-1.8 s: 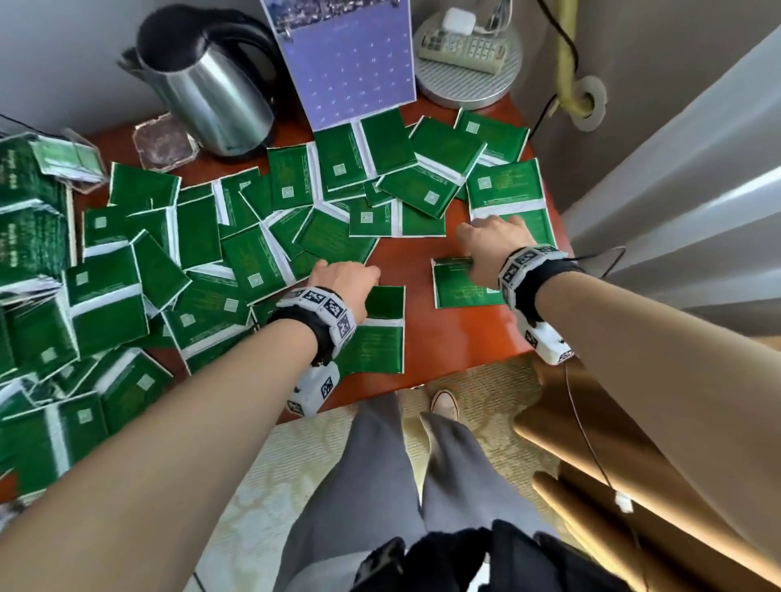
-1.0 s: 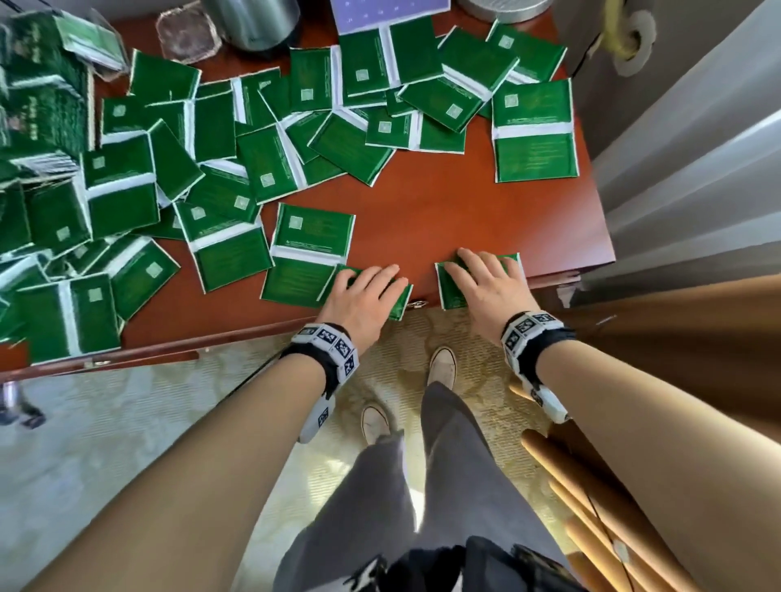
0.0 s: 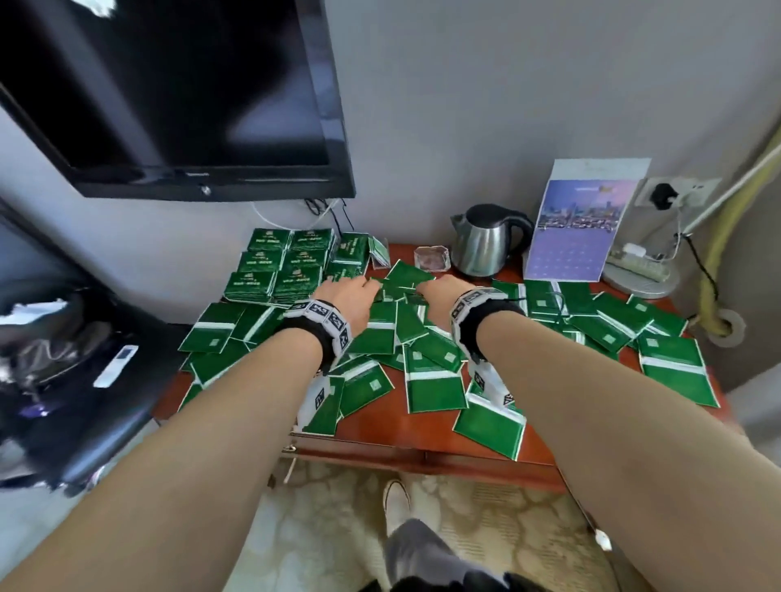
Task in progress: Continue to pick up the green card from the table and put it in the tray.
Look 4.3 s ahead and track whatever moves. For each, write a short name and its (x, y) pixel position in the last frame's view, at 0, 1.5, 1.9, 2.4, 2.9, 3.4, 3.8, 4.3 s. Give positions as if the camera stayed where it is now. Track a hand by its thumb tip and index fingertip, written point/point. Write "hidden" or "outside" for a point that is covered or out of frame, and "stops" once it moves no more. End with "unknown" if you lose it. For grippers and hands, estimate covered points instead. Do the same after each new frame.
green card: (366, 290) (301, 260) (343, 276) (348, 278) (349, 269) (340, 282) stops
green card: (421, 298) (348, 244) (347, 242) (352, 248) stops
left hand: (358, 300)/(372, 284) (310, 265)/(308, 247) (347, 271)/(322, 256) (364, 279)/(333, 265) (350, 275)/(343, 264) (387, 343)/(380, 351) (451, 370)/(449, 372) (473, 358)/(459, 360)
right hand: (438, 302)/(423, 299) (363, 246)/(345, 238) (362, 242)/(331, 239) (365, 258)/(338, 248) (381, 252)/(373, 251) (470, 360)/(475, 370) (536, 415)/(537, 422) (537, 398)/(538, 401)

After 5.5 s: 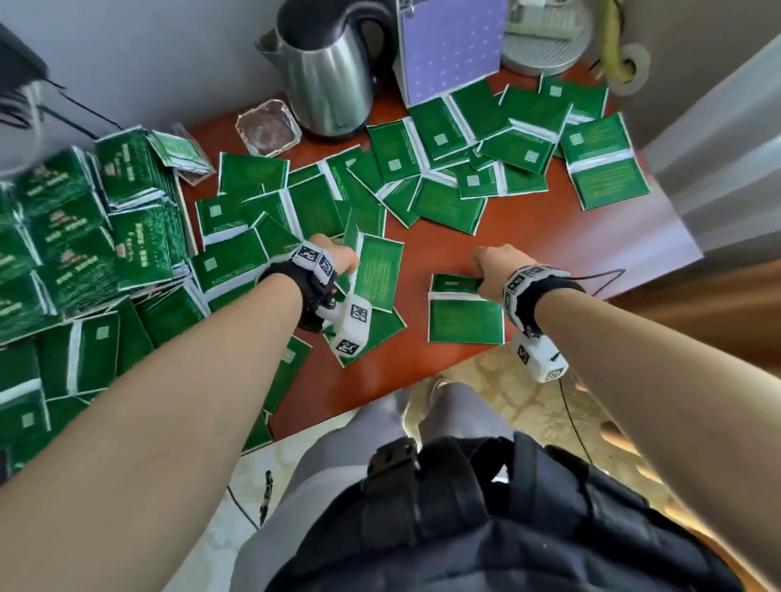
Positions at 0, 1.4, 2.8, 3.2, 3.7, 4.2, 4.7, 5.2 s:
green card: (370, 266) (429, 345) outside outside outside outside outside outside
green card: (465, 310) (467, 358) outside outside (24, 185) (19, 183) outside outside
left hand: (346, 271)/(336, 264) (407, 377)/(420, 338) outside outside outside outside outside (139, 284)/(147, 286)
right hand: (490, 284)/(485, 277) (504, 364)/(462, 333) (53, 267)/(25, 249) (55, 209)/(21, 186) (70, 218)/(31, 164) (73, 217)/(28, 161) (48, 202)/(30, 161) (211, 279)/(230, 280)

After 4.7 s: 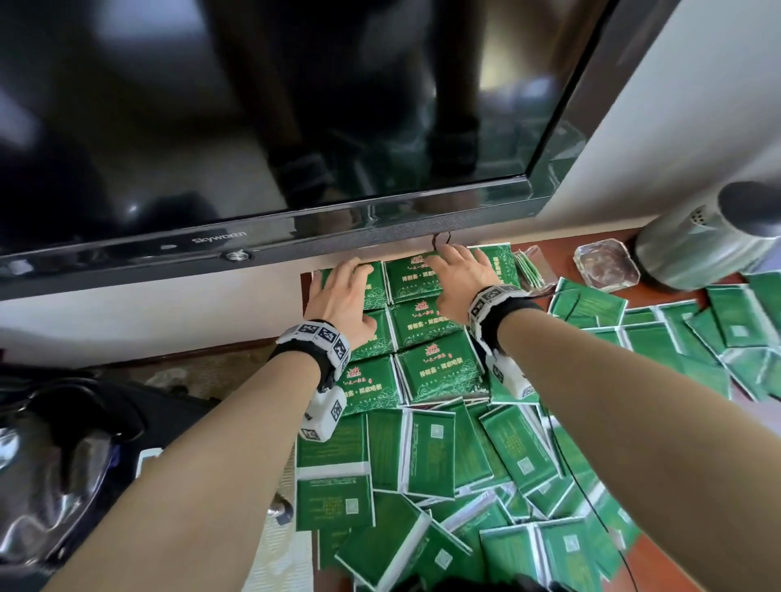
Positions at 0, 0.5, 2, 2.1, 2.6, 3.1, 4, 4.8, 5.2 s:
left hand: (369, 321)/(368, 269) (544, 412)/(533, 409) outside outside outside outside outside outside outside
right hand: (443, 301)/(431, 259) (620, 426)/(619, 425) outside outside outside outside outside outside outside

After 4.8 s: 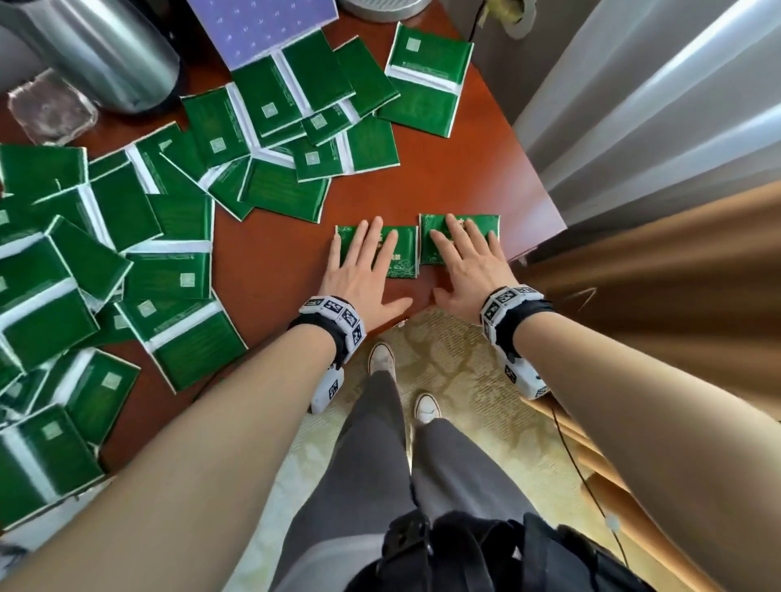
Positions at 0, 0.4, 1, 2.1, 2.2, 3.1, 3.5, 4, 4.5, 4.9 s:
green card: (377, 250) (381, 328) (249, 304) outside outside outside outside outside stops
green card: (459, 239) (466, 301) (385, 279) outside outside outside outside outside stops
left hand: (411, 300)/(389, 233) (373, 351)/(392, 312) (217, 374)/(252, 301) outside outside outside outside outside outside (60, 330)/(91, 329)
right hand: (438, 295)/(436, 232) (459, 327)/(439, 283) (433, 291)/(377, 273) outside outside outside outside outside outside (185, 323)/(197, 322)

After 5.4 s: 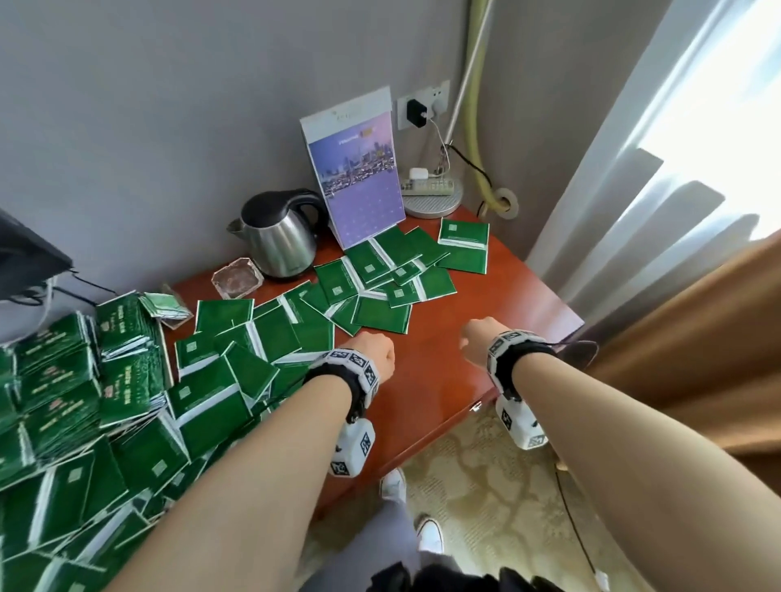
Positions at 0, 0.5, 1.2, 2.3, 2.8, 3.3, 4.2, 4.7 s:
green card: (381, 254) (381, 254) (381, 254) (391, 290) (431, 363) (442, 373) (433, 381) (195, 388)
green card: (463, 245) (463, 245) (459, 251) (475, 268) (500, 325) (503, 334) (478, 349) (259, 327)
left hand: (384, 356)/(392, 364) (387, 283)/(385, 293) (381, 264)/(333, 278) (385, 313)/(358, 316) (408, 375)/(395, 374) (481, 405)/(434, 359) (406, 399)/(409, 373) (143, 442)/(171, 370)
right hand: (472, 346)/(465, 351) (490, 280)/(484, 289) (455, 239)/(459, 221) (478, 247)/(470, 247) (508, 303)/(502, 304) (494, 382)/(483, 328) (492, 336)/(482, 341) (288, 316)/(255, 316)

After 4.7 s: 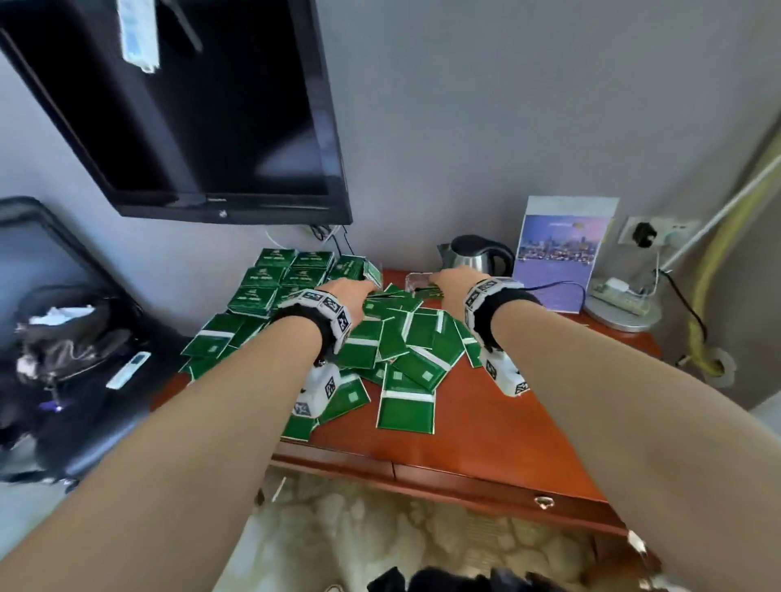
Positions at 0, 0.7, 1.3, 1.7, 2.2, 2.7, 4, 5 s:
green card: (381, 294) (296, 273) (250, 261) (251, 291) (252, 297) stops
green card: (428, 292) (322, 263) (296, 260) (287, 291) (291, 300) (294, 300) stops
left hand: (344, 303)/(375, 283) (250, 266)/(273, 259) (229, 260)/(251, 257) (233, 295)/(256, 287) (236, 302)/(269, 287) (255, 314)/(270, 291) (292, 309)/(309, 305) (483, 336)/(476, 338)
right hand: (449, 294)/(430, 286) (331, 267)/(326, 262) (307, 258)/(300, 258) (303, 291)/(293, 288) (303, 301)/(290, 285) (288, 307)/(299, 287) (322, 312)/(324, 311) (560, 373)/(563, 373)

